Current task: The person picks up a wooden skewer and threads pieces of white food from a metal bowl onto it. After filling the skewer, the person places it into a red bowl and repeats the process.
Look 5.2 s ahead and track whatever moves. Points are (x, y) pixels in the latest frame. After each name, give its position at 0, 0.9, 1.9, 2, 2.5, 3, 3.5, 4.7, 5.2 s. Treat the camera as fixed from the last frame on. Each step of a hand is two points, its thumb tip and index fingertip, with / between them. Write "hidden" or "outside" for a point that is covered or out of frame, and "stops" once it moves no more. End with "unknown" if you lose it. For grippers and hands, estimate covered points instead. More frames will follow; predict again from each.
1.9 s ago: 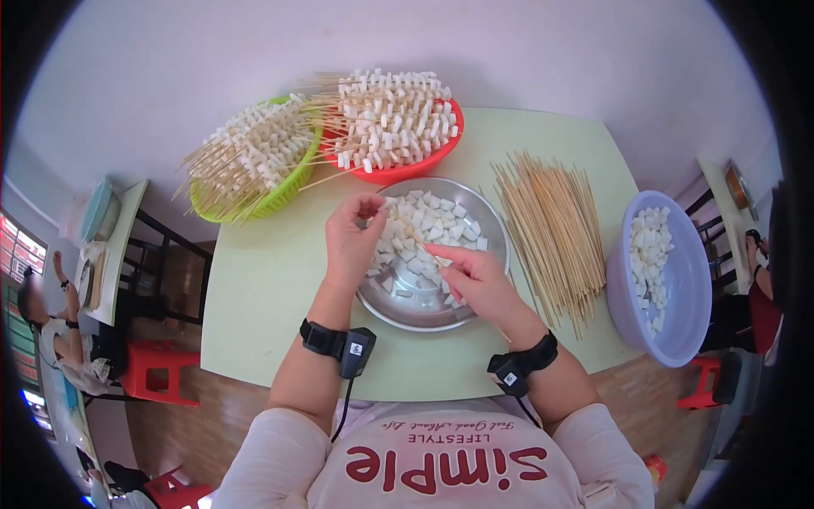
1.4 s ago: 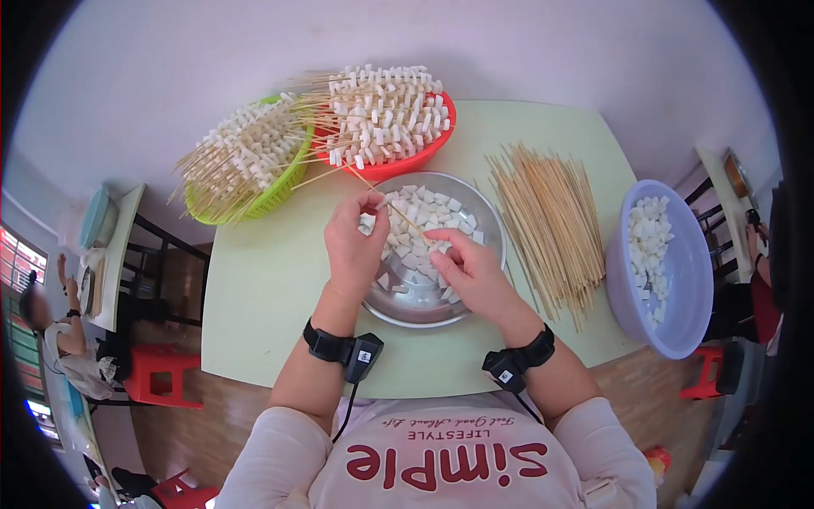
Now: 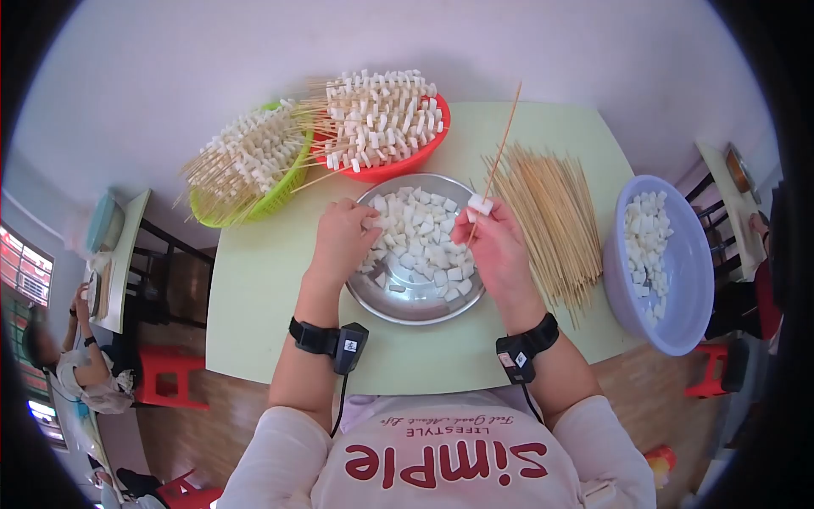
wooden skewer: (495, 168) (446, 216) (493, 235) (460, 236) (427, 259) (425, 255) (424, 257) (407, 217) (407, 217)
white food piece: (473, 215) (456, 249) (493, 247) (468, 266) hidden hidden hidden hidden hidden
white food piece: (481, 204) (452, 241) (491, 230) (460, 252) hidden hidden hidden hidden hidden
white food piece: hidden hidden hidden hidden (369, 198) (369, 198) (368, 198) (389, 210) (407, 218)
left hand: (373, 226)/(370, 212) (371, 216)/(366, 202) (387, 212)/(388, 199) (387, 208)/(388, 198) (365, 206)/(363, 198) (366, 207)/(361, 201) (365, 207)/(362, 200) (386, 219)/(380, 210) (404, 230)/(399, 221)
right hand: (481, 211)/(472, 209) (455, 224)/(444, 235) (511, 210)/(502, 196) (459, 230)/(452, 203) (430, 265)/(413, 240) (430, 269)/(413, 243) (430, 266)/(412, 243) (433, 252)/(431, 240) (440, 245)/(441, 245)

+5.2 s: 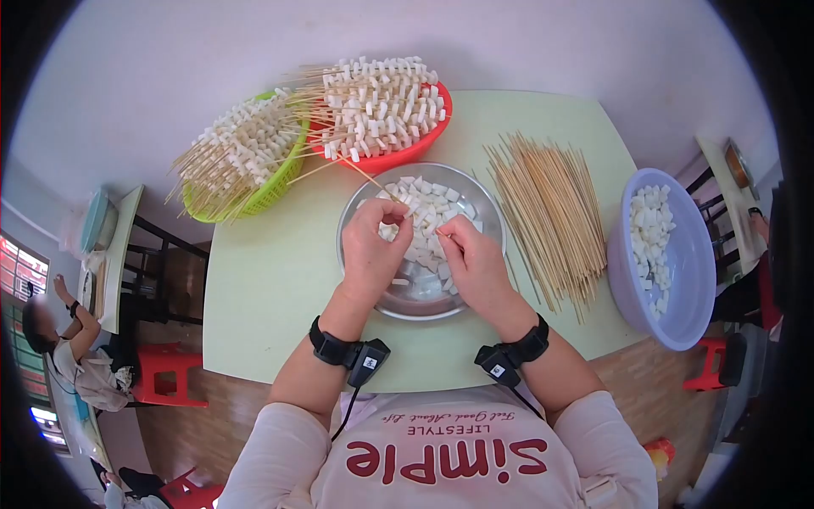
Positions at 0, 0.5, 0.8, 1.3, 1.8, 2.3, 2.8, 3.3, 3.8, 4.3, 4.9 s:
wooden skewer: (410, 209) (468, 169) (465, 169) (431, 185) (389, 220) (387, 220) (386, 218) (401, 212) (400, 209) (400, 206) (438, 174)
white food piece: hidden (477, 194) (475, 195) hidden hidden hidden hidden hidden hidden hidden (461, 205)
white food piece: hidden (472, 178) (468, 179) (439, 205) (412, 231) (411, 232) (411, 232) hidden hidden hidden (451, 194)
white food piece: (410, 210) (468, 166) (465, 168) (432, 186) (402, 225) (402, 226) (403, 227) hidden hidden hidden (443, 182)
white food piece: hidden hidden hidden hidden (323, 178) (310, 179) (314, 180) (386, 199) (395, 204) (401, 202) (435, 169)
left hand: (406, 222)/(401, 213) (376, 211)/(375, 195) (382, 228)/(384, 215) (385, 236)/(384, 225) (322, 186)/(320, 181) (312, 185)/(308, 181) (316, 186)/(313, 182) (382, 207)/(377, 196) (393, 213)/(390, 199) (398, 213)/(395, 199) (396, 247)/(393, 234)
right hand: (444, 238)/(445, 237) (479, 209)/(473, 206) (476, 209)/(471, 206) (454, 221)/(452, 221) (435, 247)/(436, 246) (435, 248)/(436, 246) (435, 248)/(437, 246) (439, 243)/(440, 240) (443, 240)/(444, 236) (444, 237)/(446, 235) (463, 217)/(461, 215)

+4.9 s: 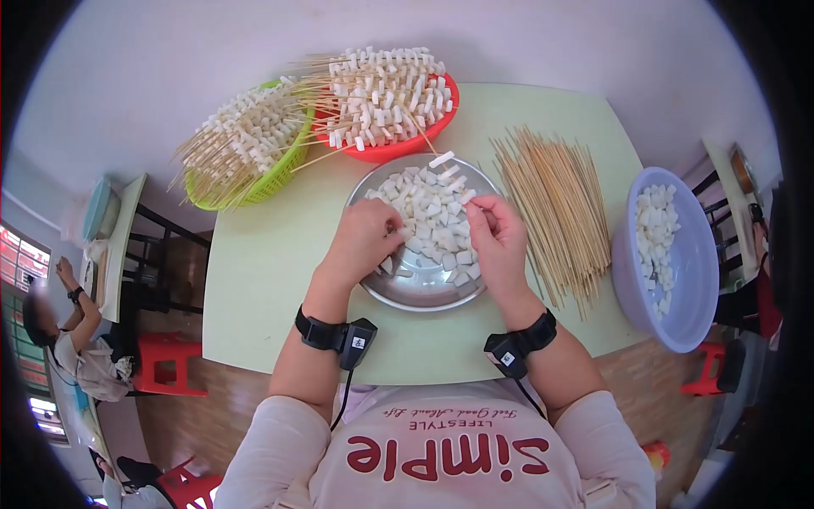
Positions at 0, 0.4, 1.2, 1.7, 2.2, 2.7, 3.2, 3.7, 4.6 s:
wooden skewer: (444, 164) (440, 165) (387, 206) (386, 206) (389, 206) (403, 194) (417, 179) (442, 158) (385, 202)
white food piece: (441, 159) (439, 161) (392, 209) (392, 210) (394, 211) (406, 194) (419, 178) (443, 160) (396, 206)
white food piece: hidden hidden (316, 166) (314, 166) (323, 167) (390, 185) (407, 168) (432, 147) (382, 200)
left hand: (400, 237)/(397, 225) (409, 246)/(414, 231) (315, 172)/(312, 166) (314, 173)/(310, 166) (321, 174)/(318, 168) (390, 197)/(386, 183) (385, 194)/(378, 180) (402, 240)/(405, 228) (309, 172)/(307, 164)
right hand: (469, 209)/(467, 207) (467, 210)/(465, 207) (442, 237)/(441, 236) (441, 238)/(442, 236) (441, 238)/(442, 237) (449, 231)/(447, 226) (457, 220)/(454, 219) (470, 207)/(465, 207) (443, 237)/(443, 235)

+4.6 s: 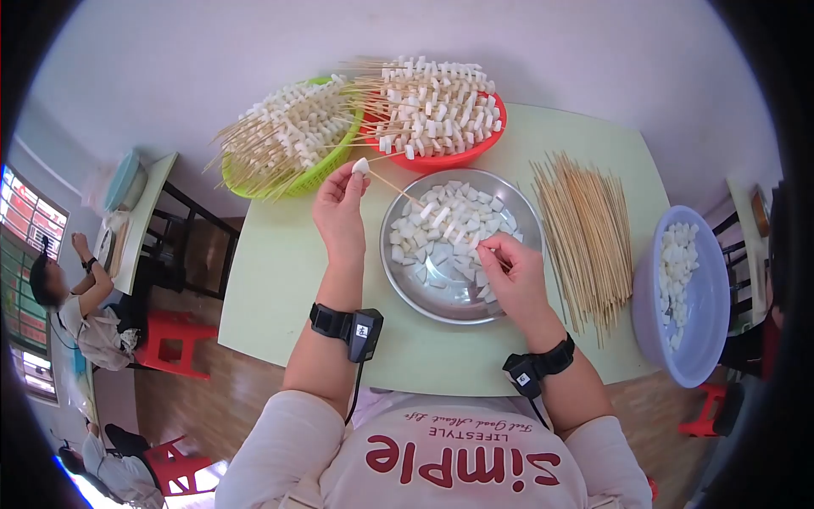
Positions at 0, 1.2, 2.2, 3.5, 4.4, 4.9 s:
wooden skewer: (430, 213) (431, 213) (445, 205) (449, 202) (453, 192) (518, 170)
white food piece: (440, 218) (441, 220) (457, 216) hidden hidden (519, 170)
white food piece: (427, 210) (429, 212) (448, 209) (453, 204) (456, 199) (512, 155)
white food piece: (360, 167) (372, 167) (430, 191) (435, 183) (440, 177) (508, 140)
left hand: (358, 173)/(355, 165) (368, 178)/(366, 169) (424, 203)/(420, 193) (431, 195)/(425, 187) (422, 197)/(419, 184) (440, 256)/(439, 247)
right hand: (482, 253)/(482, 251) (481, 254)/(480, 252) (484, 249)/(484, 250) (487, 244)/(490, 247) (492, 239)/(490, 242) (527, 221)/(516, 223)

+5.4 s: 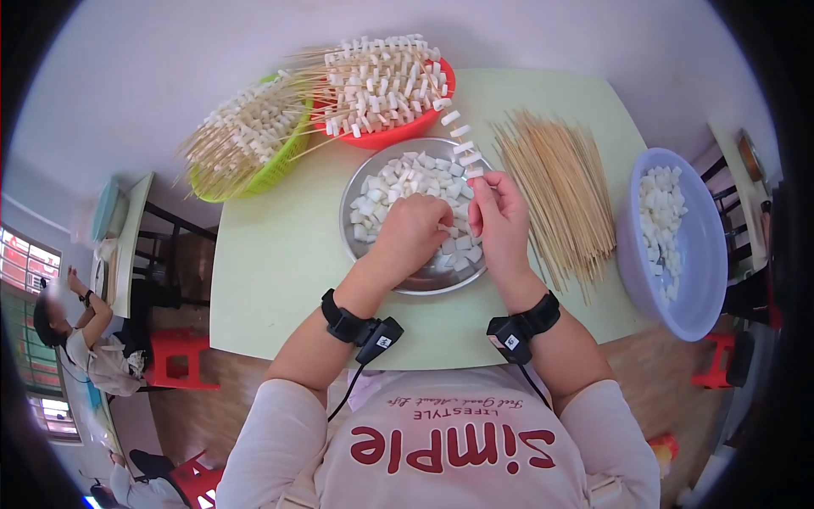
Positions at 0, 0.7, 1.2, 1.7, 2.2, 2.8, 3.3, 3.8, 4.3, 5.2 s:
wooden skewer: (460, 131) (382, 190) (384, 187) (384, 188) (388, 190) (393, 179) (394, 177) (456, 123) (461, 120) (421, 151)
white food piece: (460, 131) (392, 193) (395, 192) (395, 192) hidden hidden hidden (464, 137) (468, 132) (414, 181)
white food piece: (450, 117) (378, 188) (381, 185) (381, 186) (384, 189) hidden hidden (455, 122) (460, 117) (428, 155)
white food piece: (441, 103) (365, 180) (369, 177) (370, 178) (372, 181) (382, 170) (382, 167) (446, 105) (452, 103) (416, 144)
white food piece: hidden (317, 156) (318, 152) (320, 152) (330, 153) (364, 155) (369, 157) (438, 88) (445, 87) (404, 134)
left hand: (445, 233)/(446, 222) (318, 160)/(317, 153) (322, 159)/(316, 149) (322, 160)/(318, 152) (330, 162)/(326, 155) (362, 169)/(356, 155) (366, 171)/(361, 158) (392, 183)/(392, 171) (416, 229)/(420, 215) (385, 180)/(384, 170)
right hand: (477, 181)/(469, 185) (437, 221)/(440, 219) (438, 219)/(441, 220) (438, 221)/(441, 221) (439, 222)/(442, 221) (443, 216)/(446, 216) (443, 216)/(446, 217) (473, 187)/(470, 192) (480, 180)/(478, 185) (458, 197)/(459, 201)

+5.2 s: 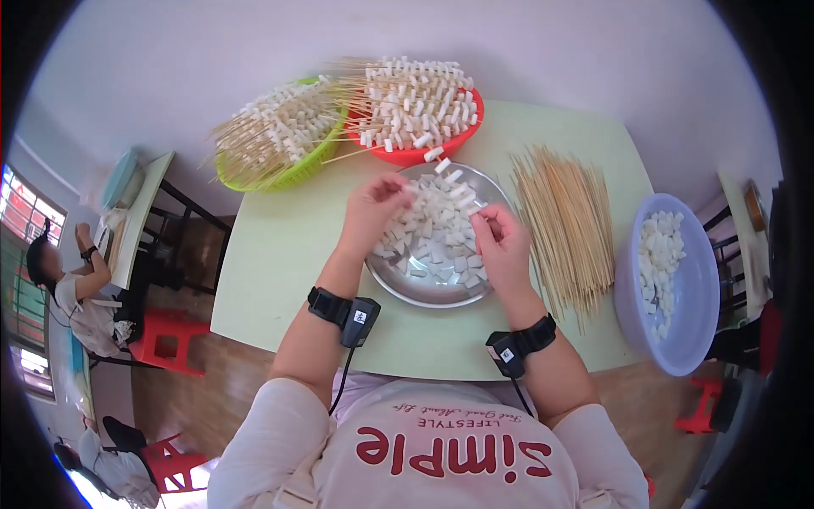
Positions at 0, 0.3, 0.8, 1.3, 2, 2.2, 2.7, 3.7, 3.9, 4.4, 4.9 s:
wooden skewer: (446, 172) (410, 203) (516, 111) (417, 176) (261, 295) (273, 284) (375, 169) (446, 188) (434, 200) (465, 219) (428, 222)
white food piece: (436, 199) (421, 210) hidden hidden hidden hidden hidden hidden hidden hidden (445, 233)
white food piece: (453, 177) (408, 201) hidden hidden hidden hidden hidden hidden hidden hidden (432, 226)
white food piece: (443, 165) (397, 192) hidden hidden hidden hidden hidden hidden hidden hidden (419, 219)
white food piece: (434, 154) (384, 185) hidden hidden hidden hidden hidden hidden hidden hidden (404, 211)
white food piece: (411, 188) (354, 163) (293, 213) (155, 320) (182, 318) (181, 310) (287, 191) (387, 204) (390, 204) (408, 200) (367, 181)
left hand: (409, 195)/(409, 185) (354, 171)/(349, 161) (293, 221)/(289, 216) (162, 328)/(152, 324) (186, 325)/(180, 321) (188, 316)/(181, 310) (283, 202)/(283, 191) (393, 216)/(391, 209) (391, 216)/(389, 208) (380, 194)/(379, 184) (365, 188)/(362, 180)
right hand: (474, 218)/(475, 223) (458, 236)/(462, 235) (523, 162)/(520, 154) (334, 237)/(342, 236) (315, 292)/(326, 291) (324, 285)/(334, 284) (422, 214)/(422, 212) (474, 233)/(474, 237) (467, 239)/(467, 243) (485, 250)/(486, 248) (481, 259)/(484, 258)

